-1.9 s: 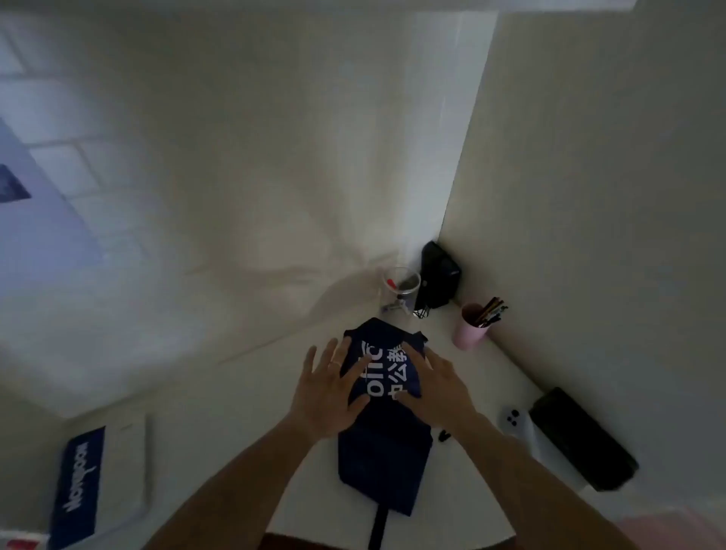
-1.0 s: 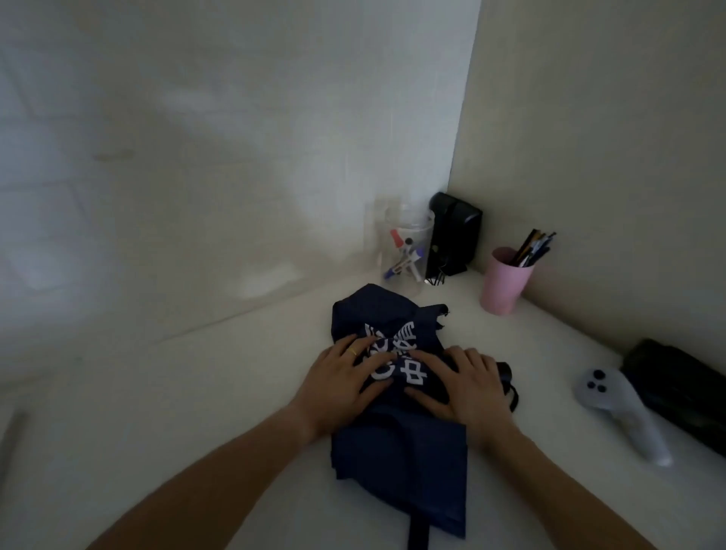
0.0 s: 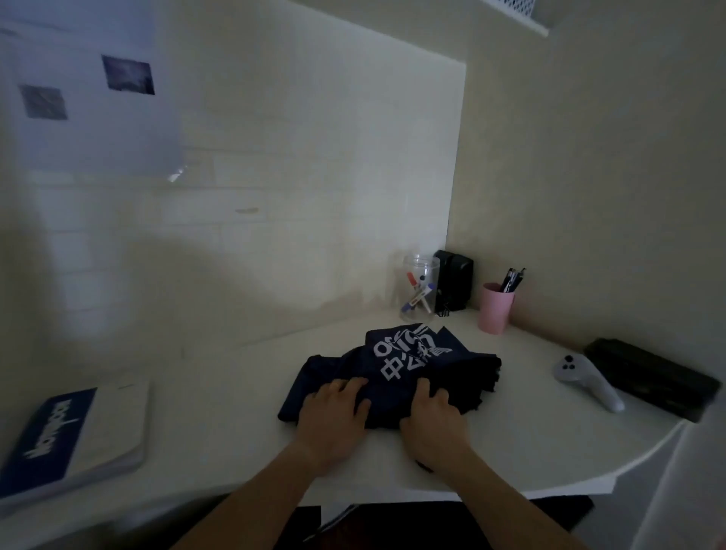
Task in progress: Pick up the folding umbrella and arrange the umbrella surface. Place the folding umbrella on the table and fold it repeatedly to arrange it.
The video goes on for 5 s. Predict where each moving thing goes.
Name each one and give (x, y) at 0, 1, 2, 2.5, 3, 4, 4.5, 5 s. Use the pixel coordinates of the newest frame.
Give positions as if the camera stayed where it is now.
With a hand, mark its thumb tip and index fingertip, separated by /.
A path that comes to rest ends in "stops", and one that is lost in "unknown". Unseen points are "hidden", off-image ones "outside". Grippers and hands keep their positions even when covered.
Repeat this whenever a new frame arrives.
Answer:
navy folding umbrella: (391, 376) (515, 49) (518, 137) (389, 333) (315, 331) (324, 338) (328, 353) (334, 357)
left hand: (366, 395)/(364, 374) (338, 121)/(343, 97) (310, 113)/(316, 156) (333, 195)/(329, 205) (338, 216)/(337, 218) (328, 431)/(335, 415) (281, 341)/(327, 371) (288, 326)/(333, 343)
right hand: (407, 415)/(420, 382) (503, 181)/(532, 158) (526, 240)/(501, 246) unknown

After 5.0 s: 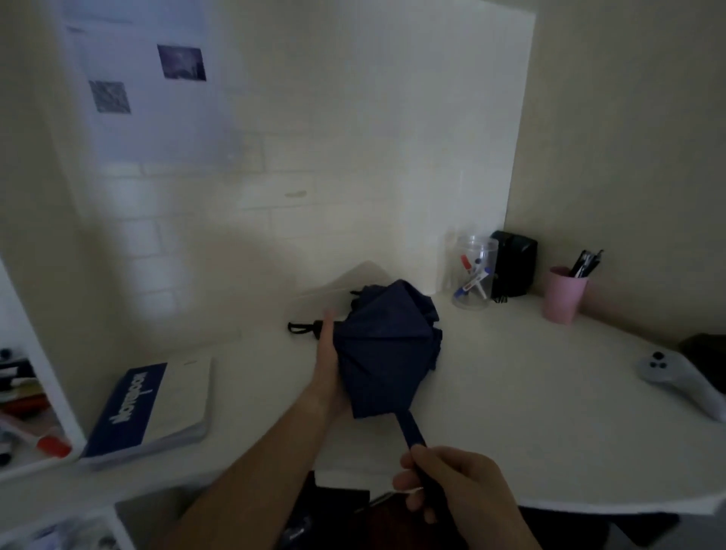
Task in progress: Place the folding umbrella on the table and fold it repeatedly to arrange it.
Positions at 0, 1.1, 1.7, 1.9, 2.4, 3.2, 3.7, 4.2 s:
navy folding umbrella: (386, 344) (373, 355) (369, 348) (374, 347) (381, 356) (376, 362) (379, 367) (382, 373)
left hand: (337, 309)/(383, 328) (347, 421)/(332, 391) (342, 420)/(332, 389) (351, 412)/(358, 386) (344, 447)/(356, 407) (344, 445)/(355, 404) (347, 445)/(322, 372) (353, 395)/(349, 373)
right hand: (411, 447)/(400, 468) (378, 422)/(381, 401) (385, 436)/(382, 412) (385, 433)/(383, 416) (396, 428)/(392, 403) (411, 395)/(414, 381) (409, 372)/(405, 371) (407, 428)/(418, 424)

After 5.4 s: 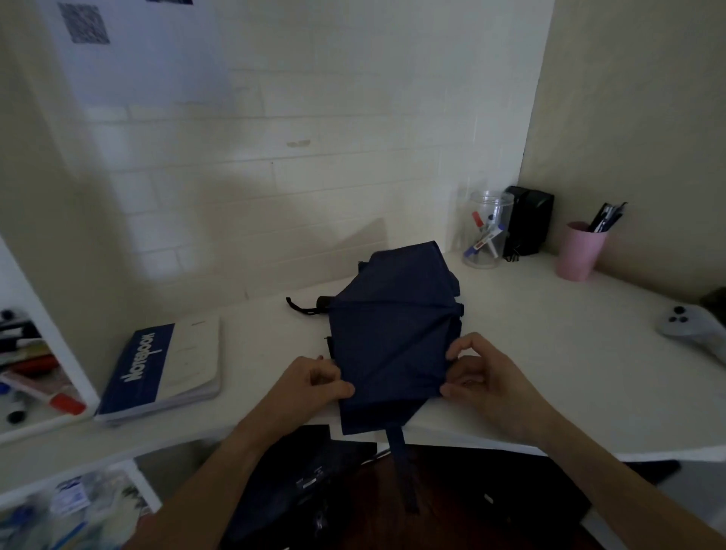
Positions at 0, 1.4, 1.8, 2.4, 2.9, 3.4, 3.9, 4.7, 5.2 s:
navy folding umbrella: (394, 331) (392, 332) (391, 317) (393, 312) (391, 315) (391, 321) (393, 322) stops
left hand: (356, 388)/(324, 400) (368, 393)/(381, 383) (370, 383)/(381, 367) (367, 375)/(376, 361) (348, 396)/(370, 362) (337, 393)/(356, 361) (331, 394)/(372, 362) (333, 408)/(364, 383) (363, 383)/(375, 373)
right hand: (441, 393)/(450, 365) (424, 319)/(422, 307) (430, 294)/(427, 280) (426, 393)/(421, 382) (428, 388)/(418, 364) (433, 365)/(419, 353) (447, 355)/(436, 341) (432, 398)/(428, 392) (399, 400)/(391, 356)

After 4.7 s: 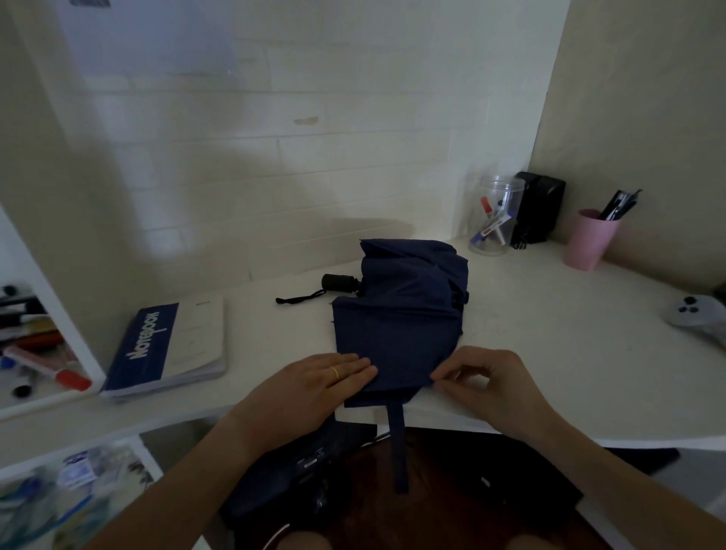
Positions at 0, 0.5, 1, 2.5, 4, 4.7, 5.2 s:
left hand: (339, 390)/(371, 365) (372, 365)/(382, 356) (370, 377)/(388, 344) (362, 337)/(366, 317) (378, 369)/(367, 322) (384, 387)/(365, 334) (393, 381)/(395, 340)
right hand: (439, 382)/(435, 376) (406, 383)/(397, 340) (435, 288)/(444, 292) (435, 341)/(433, 335) (440, 379)/(442, 385) (423, 380)/(415, 340) (424, 382)/(414, 344)

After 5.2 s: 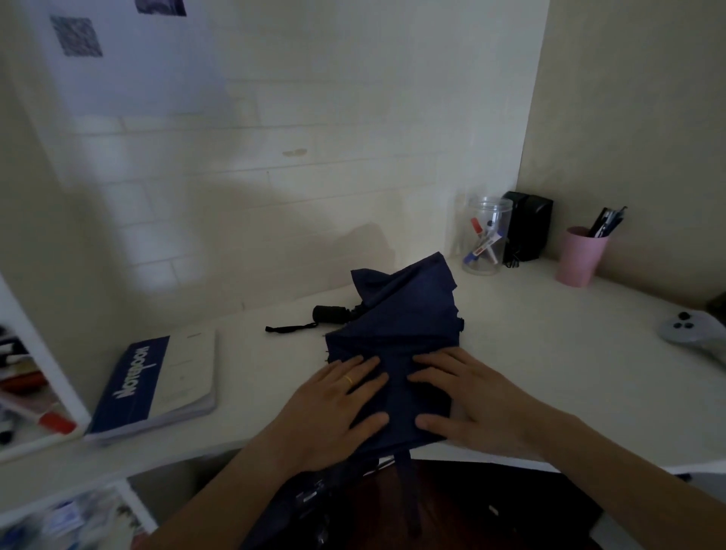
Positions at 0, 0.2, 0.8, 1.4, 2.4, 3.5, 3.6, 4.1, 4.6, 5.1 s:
navy folding umbrella: (399, 338) (400, 340) (401, 342) (391, 340) (401, 344) (398, 345) (397, 343) (406, 354) (407, 362) (406, 362)
left hand: (386, 412)/(387, 368) (383, 416)/(388, 371) (375, 414)/(375, 362) (375, 412)/(376, 371) (370, 318)/(371, 313) (365, 354)/(356, 391) (368, 358)/(351, 395) (368, 373)/(357, 415) (387, 394)/(393, 367) (395, 420)/(386, 383)
right hand: (416, 413)/(406, 372) (409, 408)/(393, 363) (433, 268)/(449, 295) (425, 296)/(426, 297) (446, 345)/(436, 347) (450, 356)/(449, 366) (454, 367)/(450, 376) (453, 385)/(471, 378) (467, 390)/(466, 380) (443, 391)/(441, 376)

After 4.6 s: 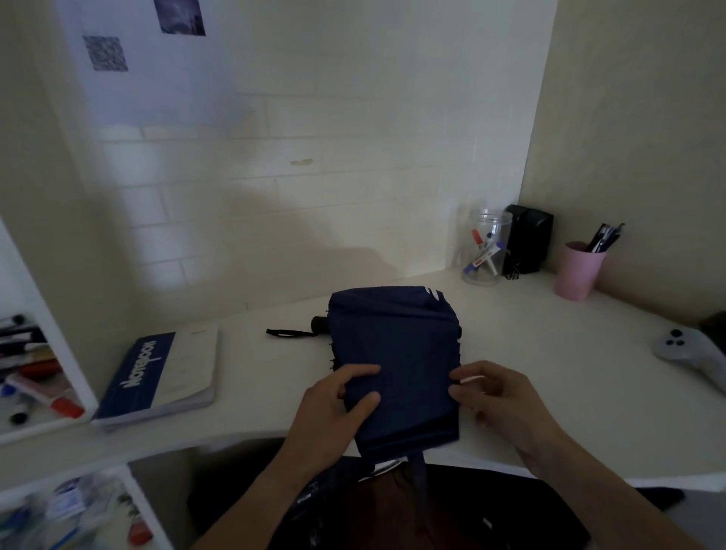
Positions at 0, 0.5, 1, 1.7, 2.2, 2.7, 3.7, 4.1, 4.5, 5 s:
navy folding umbrella: (396, 365) (395, 365) (395, 359) (391, 342) (385, 335) (391, 351) (393, 356) (391, 356) stops
left hand: (375, 394)/(382, 369) (381, 421)/(377, 386) (372, 427)/(379, 381) (359, 400)/(373, 367) (357, 400)/(371, 366) (350, 402)/(360, 379) (363, 352)/(368, 363) (348, 352)/(360, 359) (346, 363)/(356, 375) (343, 393)/(337, 375)
right hand: (452, 395)/(452, 386) (429, 394)/(428, 380) (422, 423)/(403, 382) (432, 298)/(436, 305) (428, 272)/(415, 279) (428, 380)/(424, 356) (428, 356)/(438, 376) (432, 396)/(433, 378) (437, 409)/(433, 399) (431, 417)/(425, 421)

